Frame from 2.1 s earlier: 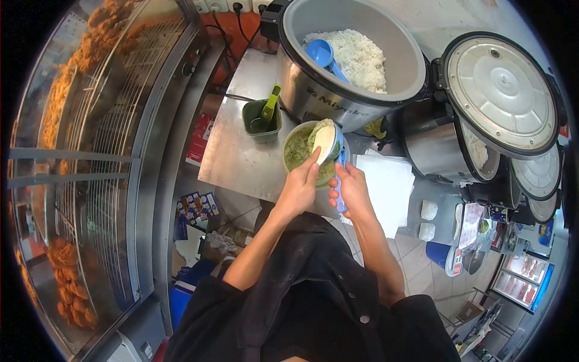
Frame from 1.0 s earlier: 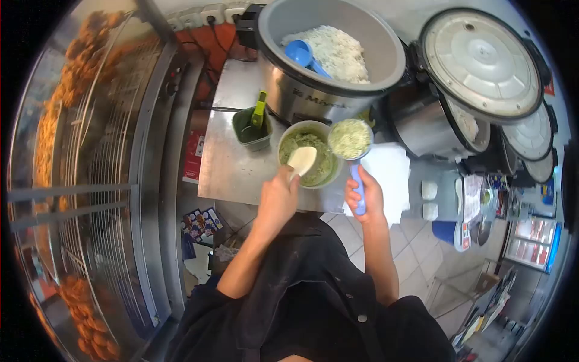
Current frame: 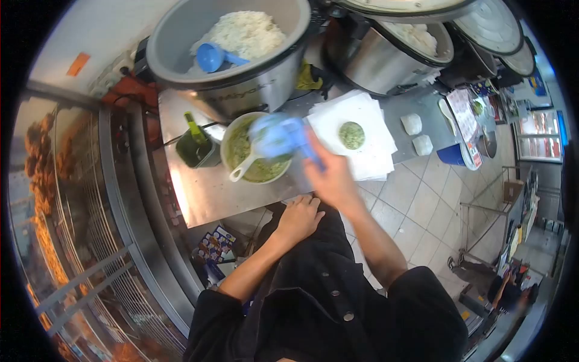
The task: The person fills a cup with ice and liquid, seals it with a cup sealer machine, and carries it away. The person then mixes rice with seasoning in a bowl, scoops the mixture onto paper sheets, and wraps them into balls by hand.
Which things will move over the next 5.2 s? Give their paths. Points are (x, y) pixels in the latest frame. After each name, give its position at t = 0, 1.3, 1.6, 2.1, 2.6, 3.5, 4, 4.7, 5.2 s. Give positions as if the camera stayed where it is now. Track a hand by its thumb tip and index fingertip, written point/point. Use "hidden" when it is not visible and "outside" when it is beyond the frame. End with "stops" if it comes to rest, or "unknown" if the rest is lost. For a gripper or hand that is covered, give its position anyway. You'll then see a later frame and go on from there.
long-handled blue rice mold scoop: (282, 138) (266, 141) stops
white wrapping paper sheet: (352, 138) (368, 130) (363, 133) (363, 134) (365, 135) (364, 130) (377, 130) (381, 130) (363, 134)
left hand: (323, 212)/(318, 201) (354, 167)/(356, 159) (345, 175)/(352, 161) (338, 153)/(338, 159) (329, 154)/(331, 164) (328, 124)/(324, 117) (359, 137)/(362, 128) (352, 151)/(361, 139) (347, 157)/(351, 143)
right hand: (309, 161)/(309, 133) (380, 159)/(376, 150) (382, 155)/(378, 149) (382, 133)/(381, 132) (362, 168)/(359, 148) (359, 165)/(359, 143) (358, 166)/(358, 144) (376, 150)/(371, 140) (370, 144)/(365, 135)

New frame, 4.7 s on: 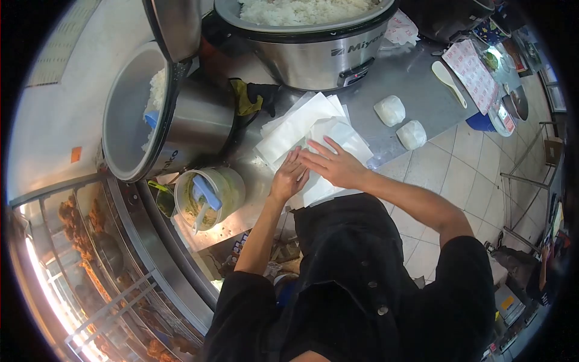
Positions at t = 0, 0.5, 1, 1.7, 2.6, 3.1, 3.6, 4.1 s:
long-handled blue rice mold scoop: (205, 192) (205, 192) (205, 192) (205, 192) (205, 192) (205, 192) (193, 194) (216, 165)
white wrapping paper sheet: (323, 145) (310, 150) (303, 150) (303, 150) (300, 150) (299, 143) (304, 151) (304, 151)
left hand: (306, 171)/(310, 157) (303, 178)/(301, 163) (288, 160)/(282, 153) (282, 162)/(276, 153) (277, 135)/(276, 132) (286, 168)/(282, 161) (298, 188)/(289, 178) (297, 192)/(294, 184)
right hand: (324, 169)/(313, 159) (333, 154)/(321, 147) (320, 142)/(305, 131) (334, 136)/(331, 123) (321, 155)/(320, 150) (338, 144)/(333, 137) (192, 209)/(190, 199) (223, 180)/(209, 167)

